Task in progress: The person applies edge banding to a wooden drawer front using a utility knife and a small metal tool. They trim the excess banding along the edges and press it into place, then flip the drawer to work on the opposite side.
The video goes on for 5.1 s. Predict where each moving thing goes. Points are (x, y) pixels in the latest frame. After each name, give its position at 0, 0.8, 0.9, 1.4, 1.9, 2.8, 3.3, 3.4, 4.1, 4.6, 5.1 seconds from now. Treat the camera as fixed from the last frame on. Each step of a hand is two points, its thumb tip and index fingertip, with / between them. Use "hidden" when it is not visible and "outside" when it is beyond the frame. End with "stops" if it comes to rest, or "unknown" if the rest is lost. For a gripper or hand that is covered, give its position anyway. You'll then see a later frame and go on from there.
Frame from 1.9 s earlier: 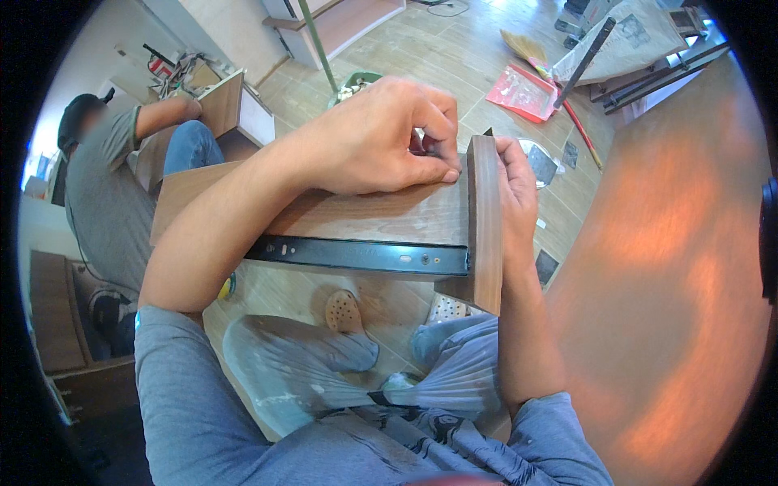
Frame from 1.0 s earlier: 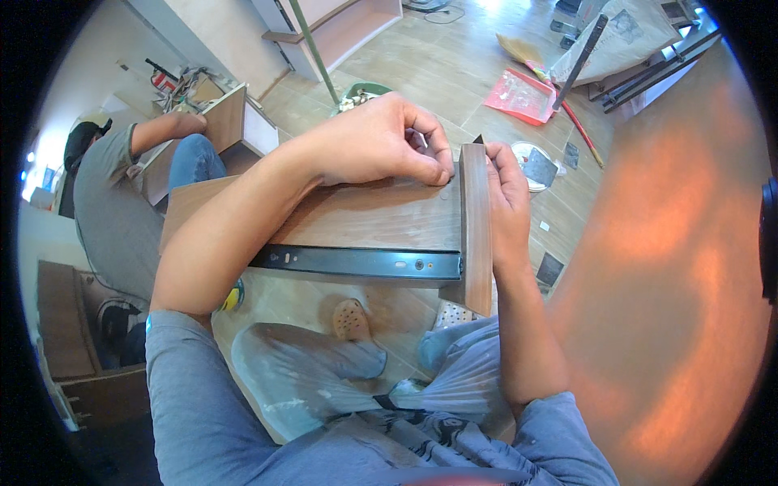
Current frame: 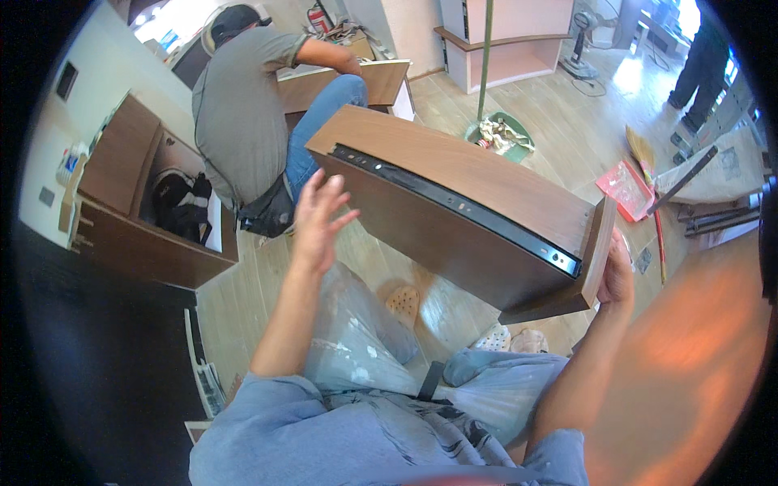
wooden drawer with black slide rail: (456, 213) (459, 211) (435, 210) (424, 221) (414, 219) (421, 204) (425, 197) (423, 197) (417, 225) (440, 236) (411, 226)
small flat metal blade: hidden (540, 325) (506, 331) (461, 347) (517, 305) (478, 187) (534, 198) (543, 198) (487, 220) (506, 218) (482, 205)
white plastic jug with red cap: (475, 164) (475, 164) (475, 164) (475, 164) (475, 164) (479, 176) (520, 185) (532, 187) (549, 188) stops
left hand: (335, 178)/(323, 173) (398, 120)/(390, 104) (393, 118)/(401, 106) (410, 104)/(422, 104) (400, 105)/(411, 100) (392, 113)/(398, 112) (396, 112)/(401, 111) (396, 113)/(402, 111) (391, 109)/(405, 117) (417, 100)/(433, 86) (392, 101)/(402, 88)
right hand: (608, 234)/(595, 210) (497, 335)/(527, 309) (460, 343)/(490, 322) (416, 348)/(443, 334) (480, 320)/(501, 292) (479, 194)/(488, 185) (530, 198)/(539, 196) (539, 200)/(548, 197) (466, 195)/(450, 223) (491, 193)/(477, 216) (461, 181)/(447, 202)

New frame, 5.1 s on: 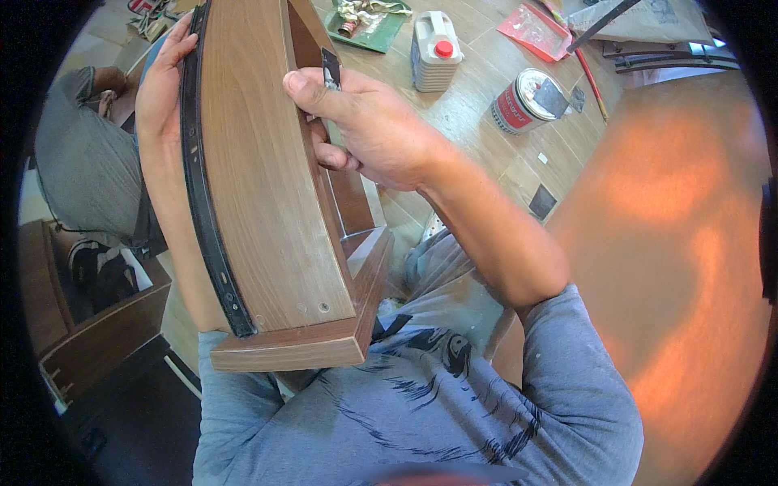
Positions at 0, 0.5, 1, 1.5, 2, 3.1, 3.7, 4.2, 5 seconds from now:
wooden drawer with black slide rail: (267, 164) (301, 168) (338, 151) (363, 140) (336, 158) (310, 108) stops
small flat metal blade: (332, 95) (381, 76) (440, 81) (502, 55) (496, 116) (315, 272) (319, 289) (321, 272) (335, 277)
left hand: (192, 36)/(205, 14) (224, 6)/outside (213, 54)/(219, 15) (382, 323)/(350, 310) (239, 283)/(246, 282) (182, 244)/(196, 245) (170, 252)/(197, 240) (173, 243)/(199, 235) (179, 243)/(200, 243)
right hand: (278, 77)/(285, 115) (333, 60)/(343, 99) (405, 62)/(407, 100) (462, 46)/(433, 65) (448, 100)/(417, 81) (330, 262)/(278, 267) (323, 287)/(294, 276) (319, 271)/(298, 259) (330, 265)/(300, 263)

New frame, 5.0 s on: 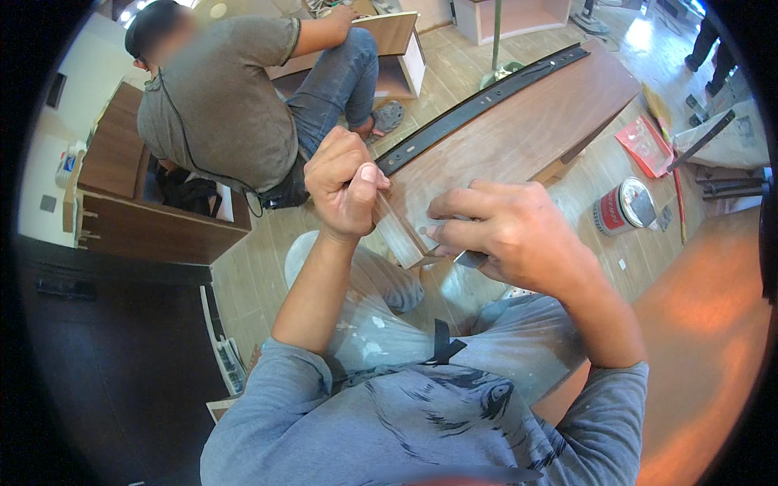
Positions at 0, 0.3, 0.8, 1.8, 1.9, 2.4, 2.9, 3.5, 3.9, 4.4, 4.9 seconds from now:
wooden drawer with black slide rail: (511, 136) (510, 135) (507, 134) (513, 136) (512, 134) (509, 135) (509, 135) (506, 140) (506, 133) (509, 129) (512, 120)
small flat metal blade: (468, 259) (465, 257) (456, 263) (466, 258) (467, 254) (476, 257) (458, 276) (462, 268) (452, 271) (452, 211) (392, 173)
left hand: (372, 168)/(372, 184) (373, 171)/(374, 184) (375, 171)/(373, 185) (377, 167)/(373, 181) (378, 167)/(374, 181) (378, 169)/(374, 183) (375, 169)/(370, 185) (376, 173)/(370, 189) (373, 169)/(369, 185) (371, 168)/(365, 183) (321, 151)/(351, 148)
right hand: (465, 251)/(451, 235) (456, 249)/(437, 233) (465, 248)/(446, 240) (465, 251)/(427, 235) (463, 251)/(427, 234) (461, 251)/(435, 227) (461, 261)/(436, 234) (454, 255)/(443, 240) (451, 255)/(432, 238) (448, 229)/(434, 216) (419, 205)/(422, 203)

